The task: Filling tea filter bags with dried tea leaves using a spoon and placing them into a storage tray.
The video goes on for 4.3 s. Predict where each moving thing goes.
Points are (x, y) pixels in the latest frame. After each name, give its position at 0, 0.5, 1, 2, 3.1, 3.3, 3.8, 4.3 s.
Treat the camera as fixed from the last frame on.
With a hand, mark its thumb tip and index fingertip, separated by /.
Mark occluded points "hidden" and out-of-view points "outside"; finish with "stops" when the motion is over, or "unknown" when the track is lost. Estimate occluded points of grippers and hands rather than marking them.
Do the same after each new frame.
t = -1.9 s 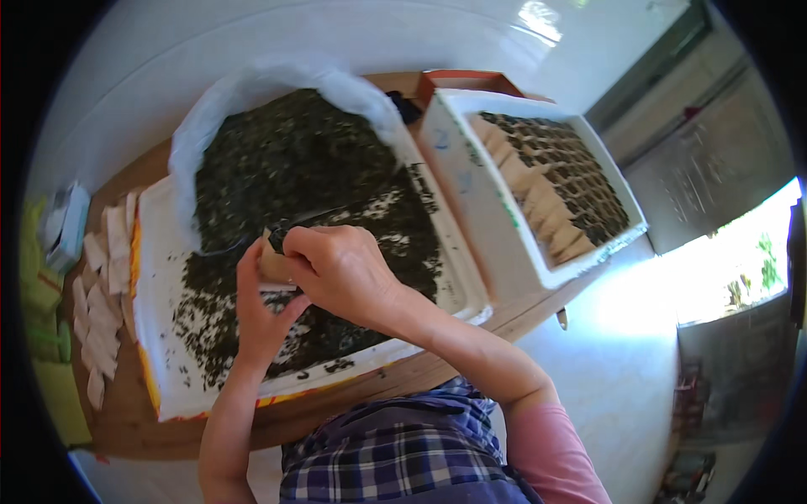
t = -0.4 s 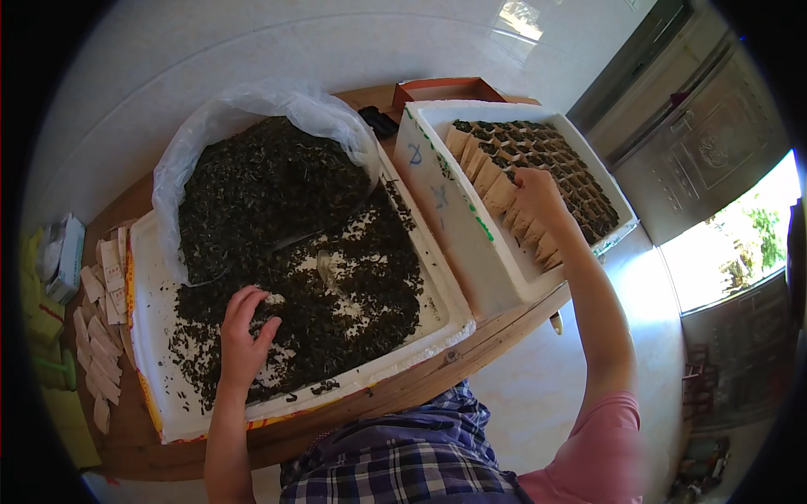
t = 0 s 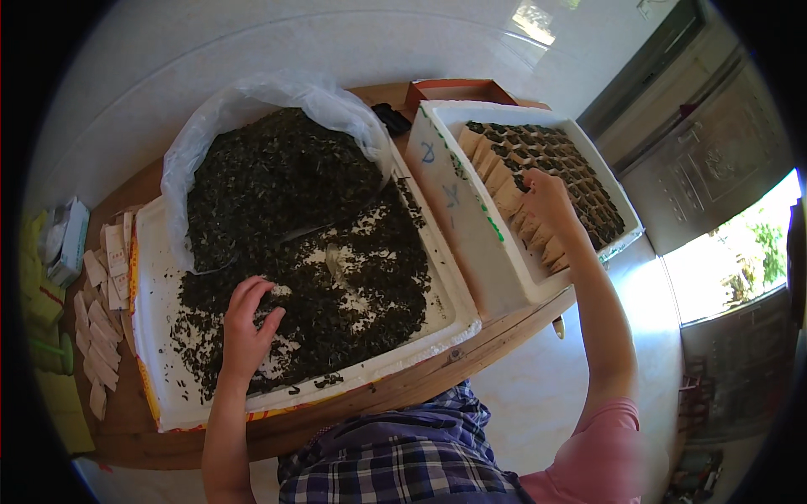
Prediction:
clear plastic spoon: (337, 267) (337, 267) (337, 267) (337, 267) (364, 258) (348, 265) (256, 309) (300, 312)
brown paper tea pouch: hidden hidden hidden hidden (85, 304) (96, 307) (236, 321) (289, 311)
left hand: (279, 312)/(270, 286) (278, 310)/(268, 286) (277, 310)/(267, 286) (237, 302)/(219, 281) (100, 317)/(80, 316) (110, 327)/(86, 311) (246, 346)/(222, 301) (296, 334)/(275, 293)
right hand: (529, 193)/(528, 185) (527, 194)/(530, 189) (531, 190)/(533, 187) (383, 274)/(381, 266) (388, 283)/(390, 278) (382, 282)/(382, 280) (323, 307)/(307, 307) (328, 311)/(320, 310)

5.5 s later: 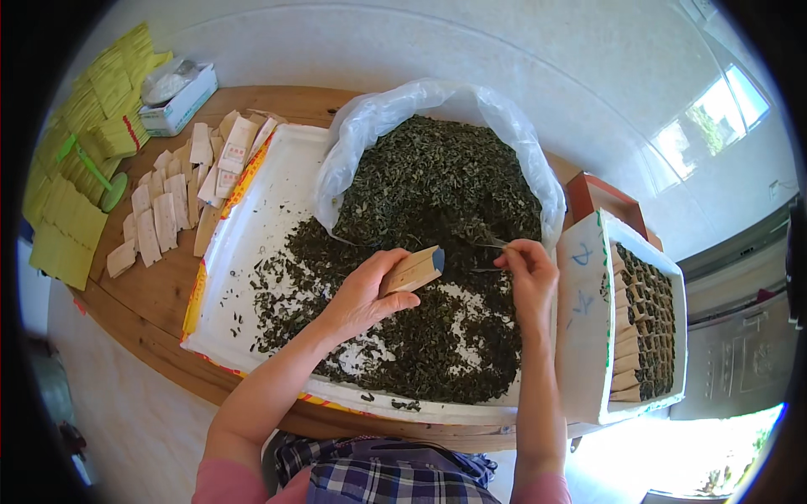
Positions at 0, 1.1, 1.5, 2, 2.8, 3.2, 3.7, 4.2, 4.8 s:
clear plastic spoon: (485, 244) (480, 247) (477, 242) (440, 261) (469, 243) (432, 258) (441, 256) (495, 253) (464, 247)
brown paper tea pouch: (414, 271) (413, 273) (404, 263) (411, 269) (406, 262) (409, 268) (412, 270) (403, 263) (398, 261)
left hand: (423, 306)/(409, 254) (413, 301)/(406, 255) (407, 292)/(395, 249) (412, 298)/(402, 256) (409, 290)/(395, 248) (410, 294)/(399, 250) (413, 296)/(404, 253) (406, 288)/(394, 245) (400, 283)/(390, 241)
right hand: (509, 249)/(507, 247) (501, 253)/(497, 245) (498, 247)/(495, 244) (480, 285)/(466, 278) (490, 247)/(487, 244) (468, 270)/(459, 267) (478, 291)/(465, 279) (526, 265)/(520, 259) (492, 255)/(489, 250)

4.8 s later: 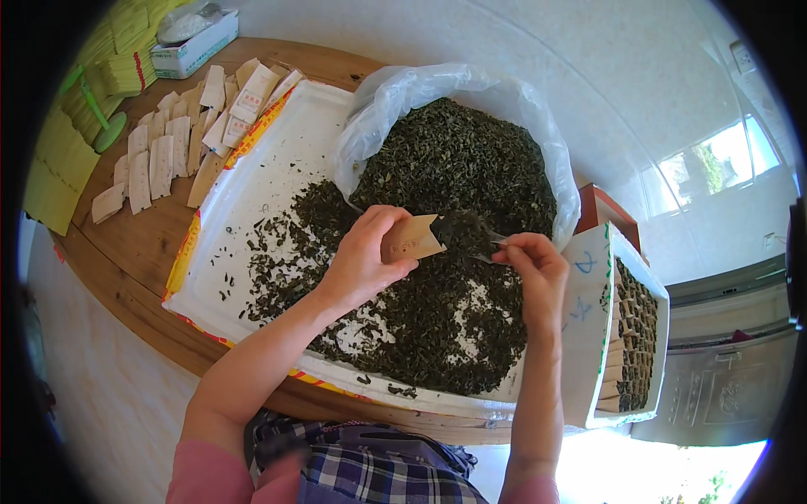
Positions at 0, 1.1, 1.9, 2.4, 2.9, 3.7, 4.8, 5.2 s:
clear plastic spoon: (482, 236) (497, 248) hidden hidden (482, 298) stops
brown paper tea pouch: (412, 239) (418, 249) (422, 277) (482, 307) (616, 366) (602, 359) hidden hidden
brown paper tea pouch: (160, 166) (160, 166) (160, 166) (160, 166) (160, 166) (160, 166) (160, 166) (173, 154)
left hand: (411, 263)/(407, 218) (421, 279)/(421, 229) (413, 292)/(424, 251) (418, 307)/(424, 255) (410, 301)/(424, 264) (402, 302)/(420, 269) (215, 183)/(206, 163) (182, 168)/(160, 157)
right hand: (508, 248)/(505, 243) (523, 284)/(520, 279) (457, 280)/(457, 266) (507, 315)/(513, 312) (630, 355)/(630, 355) (612, 350)/(612, 352) (497, 326)/(497, 322) (497, 324)/(498, 321)

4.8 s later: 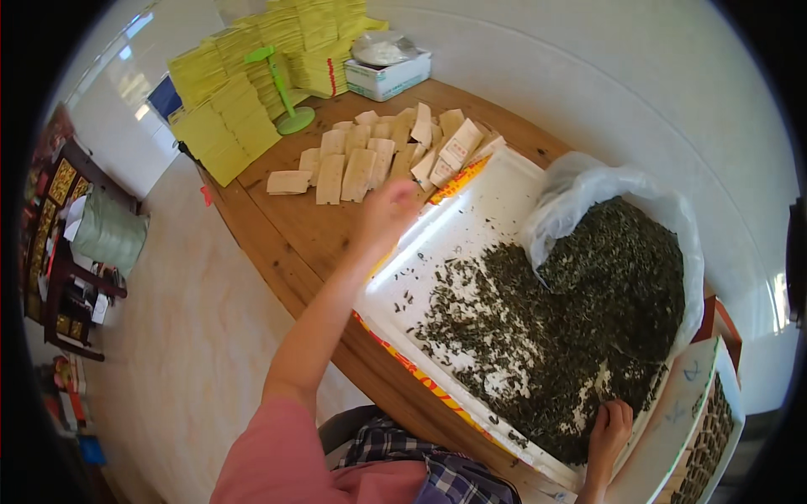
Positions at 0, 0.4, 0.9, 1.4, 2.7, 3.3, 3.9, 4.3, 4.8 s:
clear plastic spoon: (603, 383) (604, 380) (605, 387) (603, 383) (627, 332) (618, 323) (623, 338) (607, 341) (606, 330)
brown paper tea pouch: (358, 174) (369, 166) (477, 223) (560, 345) (553, 323) (551, 308) (540, 304) (542, 309) (560, 322)
left hand: (418, 211)/(413, 190) (375, 183)/(354, 164) (473, 257)/(472, 197) (534, 360)/(574, 326) (538, 339)/(553, 305) (539, 329)/(547, 291) (520, 317)/(536, 287) (520, 314)/(536, 293) (544, 338)/(559, 303)
right hand: (605, 410)/(607, 407) (606, 409)/(608, 406) (603, 413)/(604, 412) (611, 416)/(614, 413) (636, 345)/(633, 340) (630, 330)/(627, 328) (639, 362)/(639, 357) (615, 358)/(614, 354) (618, 352)/(617, 346)

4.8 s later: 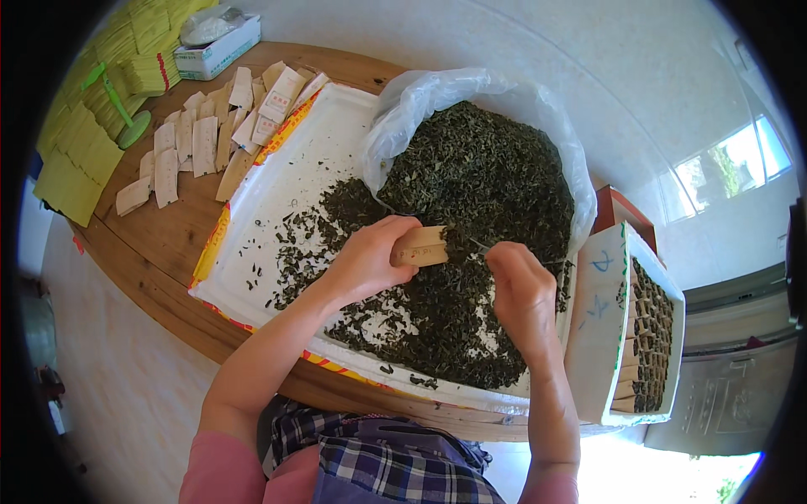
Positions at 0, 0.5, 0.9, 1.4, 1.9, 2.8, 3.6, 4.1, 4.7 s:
clear plastic spoon: (472, 242) (467, 240) (489, 247) (484, 283) (490, 263) (473, 252) (474, 296) (482, 301) (492, 308)
brown paper tea pouch: (421, 247) (425, 249) (409, 248) (411, 260) (430, 262) (437, 260) (435, 265) (435, 269) (522, 290)
left hand: (411, 269)/(416, 227) (420, 274)/(423, 228) (396, 270)/(406, 229) (384, 269)/(398, 248) (420, 287)/(429, 245) (430, 290)/(439, 243) (425, 292)/(439, 245) (420, 281)/(444, 247) (423, 300)/(448, 245)
right hand: (499, 262)/(495, 256) (502, 275)/(490, 266) (528, 279)/(519, 271) (503, 297)/(499, 294) (527, 287)/(523, 285) (508, 304)/(499, 291) (501, 323)/(501, 318) (480, 264)/(476, 250) (561, 313)/(563, 308)

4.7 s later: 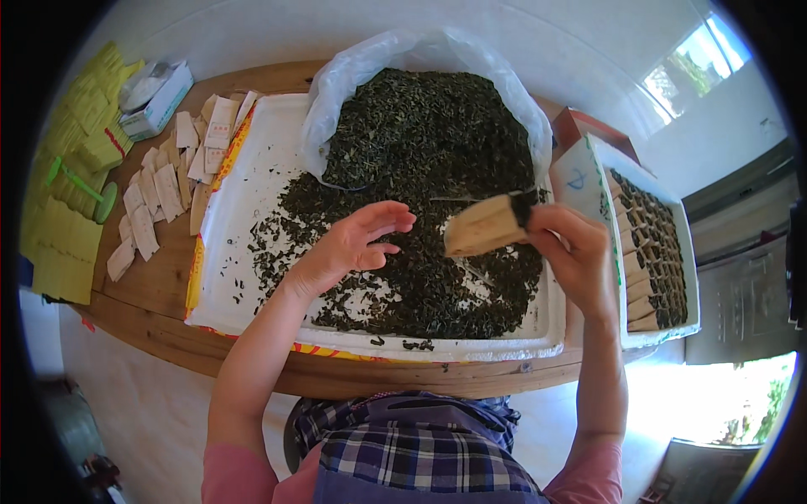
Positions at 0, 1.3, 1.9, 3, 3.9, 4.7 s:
clear plastic spoon: (468, 265) (468, 265) (468, 265) (468, 265) (464, 248) (477, 243)
brown paper tea pouch: (487, 224) (634, 301) (640, 293) (636, 299) hidden hidden
brown paper tea pouch: (144, 232) (144, 232) (144, 232) (144, 232) (144, 232) (167, 198)
left hand: (386, 261)/(406, 204) (388, 268)/(395, 229) (389, 274)/(399, 233) (390, 278)/(398, 237) (244, 226)/(237, 208) (178, 220)/(152, 197)
right hand: (536, 238)/(536, 231) (640, 287)/(640, 286) (646, 277)/(650, 275) (646, 290)/(647, 284) (499, 280)/(499, 279) (509, 268)/(507, 270)

